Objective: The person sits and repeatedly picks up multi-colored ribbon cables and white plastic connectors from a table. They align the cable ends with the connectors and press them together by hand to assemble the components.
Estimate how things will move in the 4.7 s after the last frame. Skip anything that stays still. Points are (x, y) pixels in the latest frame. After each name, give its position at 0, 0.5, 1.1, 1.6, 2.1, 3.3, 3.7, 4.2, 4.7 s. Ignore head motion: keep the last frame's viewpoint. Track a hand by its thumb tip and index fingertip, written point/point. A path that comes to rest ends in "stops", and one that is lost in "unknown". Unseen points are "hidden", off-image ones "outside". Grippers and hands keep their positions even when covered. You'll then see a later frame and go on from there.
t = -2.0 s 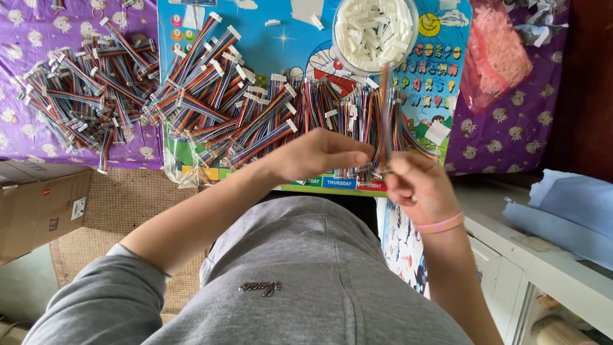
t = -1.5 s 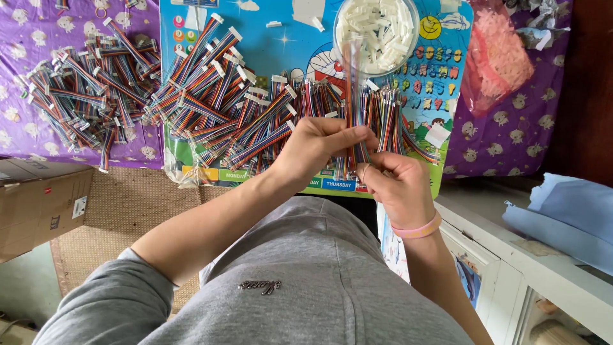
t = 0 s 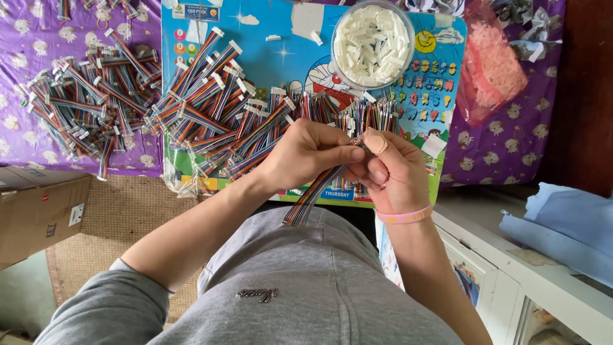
multi-colored ribbon cable: (321, 182) (314, 178) (289, 180) (283, 183) (276, 177) (284, 179) (286, 178) (288, 173) (292, 169)
small white plastic connector: hidden hidden (342, 156) (345, 165) (344, 171) (344, 177) (346, 171) (342, 163) (342, 153)
left hand: (365, 153)/(362, 168) (356, 150)/(354, 164) (333, 164)/(336, 173) (332, 182)/(335, 186) (332, 182)/(330, 186) (336, 187)/(333, 192) (338, 175)/(333, 191) (335, 162)/(331, 181) (334, 158)/(321, 167)
right hand: (369, 133)/(358, 141) (364, 130)/(360, 141) (359, 155)/(353, 138) (354, 171)/(345, 159) (358, 176)/(347, 163) (345, 184)/(344, 172) (348, 175)/(349, 167) (345, 165)/(345, 158) (344, 159)/(343, 150)

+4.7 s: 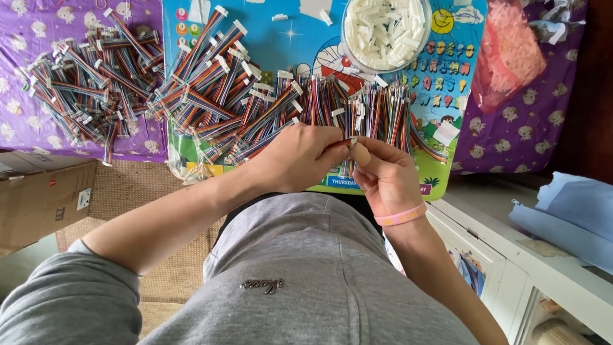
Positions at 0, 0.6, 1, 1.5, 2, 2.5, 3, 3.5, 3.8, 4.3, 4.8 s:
multi-colored ribbon cable: (302, 161) (306, 164) (293, 176) (304, 182) (273, 147) (273, 132) stops
multi-colored ribbon cable: (424, 145) (424, 145) (424, 145) (424, 145) (421, 145) (409, 145) (379, 107) (401, 97) (360, 104) (350, 124) (336, 176)
small white plastic connector: (353, 143) (353, 151) (354, 157) (362, 159) (305, 110) (293, 99) stops
left hand: (344, 148)/(330, 157) (337, 140)/(328, 152) (334, 145)/(326, 161) (341, 150)/(334, 167) (293, 114)/(288, 126) (350, 140)/(332, 159) (379, 139)/(359, 153) (380, 151)/(377, 175) (379, 129)/(371, 153) (364, 80)/(371, 93) (385, 146)/(381, 162)
right hand: (353, 149)/(353, 139) (353, 152)/(352, 146) (355, 156)/(353, 149) (359, 159)/(357, 152) (438, 147)/(436, 145) (438, 163)/(433, 176) (373, 171)/(369, 185) (371, 166)/(369, 181) (365, 174)/(371, 191) (360, 183)/(357, 202) (384, 124)/(374, 127)

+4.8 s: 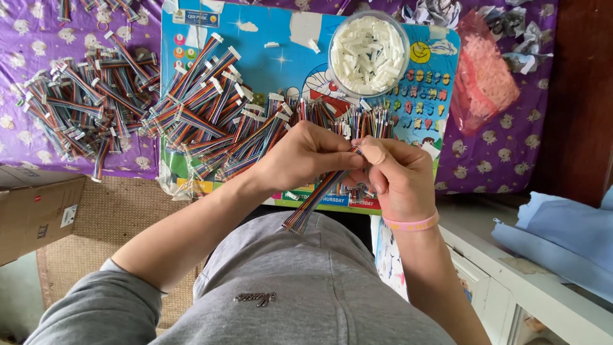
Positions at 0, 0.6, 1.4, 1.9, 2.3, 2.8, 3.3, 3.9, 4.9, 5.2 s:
multi-colored ribbon cable: (322, 189) (295, 174) (290, 182) (286, 183) (287, 182) (286, 185) (281, 185) (280, 182) (289, 176) (288, 176)
small white plastic connector: hidden (348, 134) (354, 175) (351, 178) (352, 181) (349, 179) (339, 178) (337, 182) (346, 168) (349, 167)
left hand: (367, 161)/(363, 176) (342, 141)/(346, 152) (341, 185)/(339, 188) (341, 187)/(338, 191) (338, 188)/(337, 193) (335, 187)/(339, 194) (328, 183)/(328, 195) (323, 185)/(321, 200) (327, 152)/(320, 172) (334, 161)/(330, 179)
right hand: (367, 142)/(358, 144) (364, 158)/(355, 135) (367, 178)/(355, 170) (363, 181)/(350, 171) (362, 184)/(351, 174) (358, 182)/(350, 174) (340, 183)/(342, 176) (338, 184)/(338, 181) (350, 170)/(348, 166) (352, 169)/(349, 167)

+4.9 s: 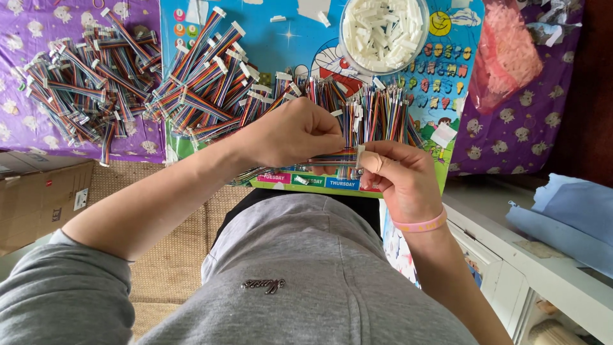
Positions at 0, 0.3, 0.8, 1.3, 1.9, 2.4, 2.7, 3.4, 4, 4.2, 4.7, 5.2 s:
multi-colored ribbon cable: (299, 164) (299, 164) (301, 161) (304, 155) (302, 160) (304, 159) (294, 157) (263, 127) stops
multi-colored ribbon cable: hidden hidden hidden hidden hidden hidden hidden (394, 135) (388, 138) (403, 132) (365, 101) (367, 97)
small white plastic connector: (360, 155) (363, 154) (354, 151) (359, 141) (351, 149) (351, 145) (343, 146) (294, 99) stops
left hand: (339, 138)/(332, 160) (348, 148)/(342, 167) (346, 143)/(337, 159) (339, 138)/(331, 151) (338, 148)/(327, 162) (339, 149)/(328, 163) (337, 144)/(334, 167) (330, 132)/(336, 123) (342, 145)/(346, 144) (352, 153)/(347, 168) (360, 126)/(357, 141) (368, 129)/(369, 143)
right hand: (363, 156)/(360, 152) (365, 155)/(361, 153) (351, 159)/(351, 154) (360, 148)/(359, 141) (350, 155)/(351, 148) (351, 151)/(351, 145) (351, 148)/(350, 144) (379, 167)/(384, 169) (378, 178)/(383, 188) (407, 156)/(404, 179) (379, 139)/(359, 171) (358, 161)/(361, 178)

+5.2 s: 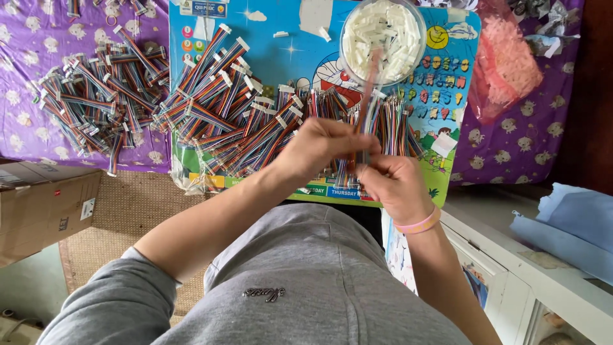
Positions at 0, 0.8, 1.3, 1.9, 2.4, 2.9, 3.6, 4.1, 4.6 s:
multi-colored ribbon cable: (366, 107) (329, 176) (328, 178) (312, 162) (309, 166) (304, 174) (309, 176) (299, 169) (297, 169)
small white plastic connector: hidden hidden hidden (379, 152) (369, 150) (360, 147) (355, 158) (363, 163) (361, 162)
left hand: (367, 138)/(368, 152) (376, 148)/(371, 163) (366, 153)/(367, 163) (348, 136)/(351, 145) (348, 143)/(351, 152) (346, 166)/(348, 171) (352, 177)/(358, 177) (350, 172)/(350, 174) (347, 175)/(350, 177)
right hand: (358, 170)/(361, 187) (380, 128)/(368, 137) (372, 132)/(363, 135) (383, 147)/(364, 123) (362, 139)/(354, 143) (358, 159)/(353, 152) (363, 164)/(354, 153) (372, 169)/(362, 156) (373, 170)/(361, 156)

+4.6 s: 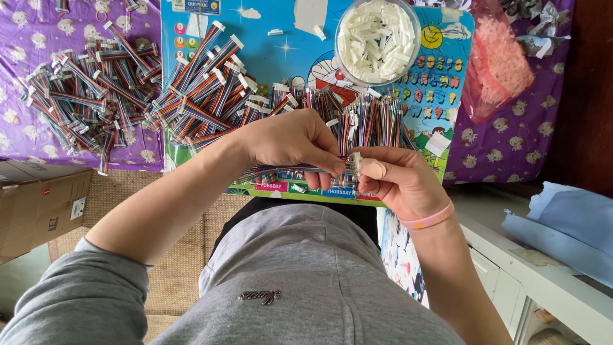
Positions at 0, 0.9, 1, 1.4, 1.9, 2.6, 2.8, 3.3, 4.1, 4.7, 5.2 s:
left hand: (343, 175)/(345, 176) (344, 177)/(340, 182) (342, 178)/(340, 181) (343, 178)/(342, 182) (343, 179)/(341, 185) (344, 179)/(344, 185) (343, 176)/(342, 184) (339, 177)/(343, 184) (339, 175)/(345, 181) (342, 163)/(349, 172) (345, 160)/(345, 176)
right hand: (368, 170)/(357, 156) (366, 176)/(355, 162) (366, 175)/(354, 162) (366, 176)/(355, 163) (367, 179)/(355, 165) (365, 177)/(353, 162) (364, 178)/(354, 162) (361, 173)/(355, 165) (356, 174)/(355, 164) (350, 165)/(350, 159) (359, 159)/(359, 153)

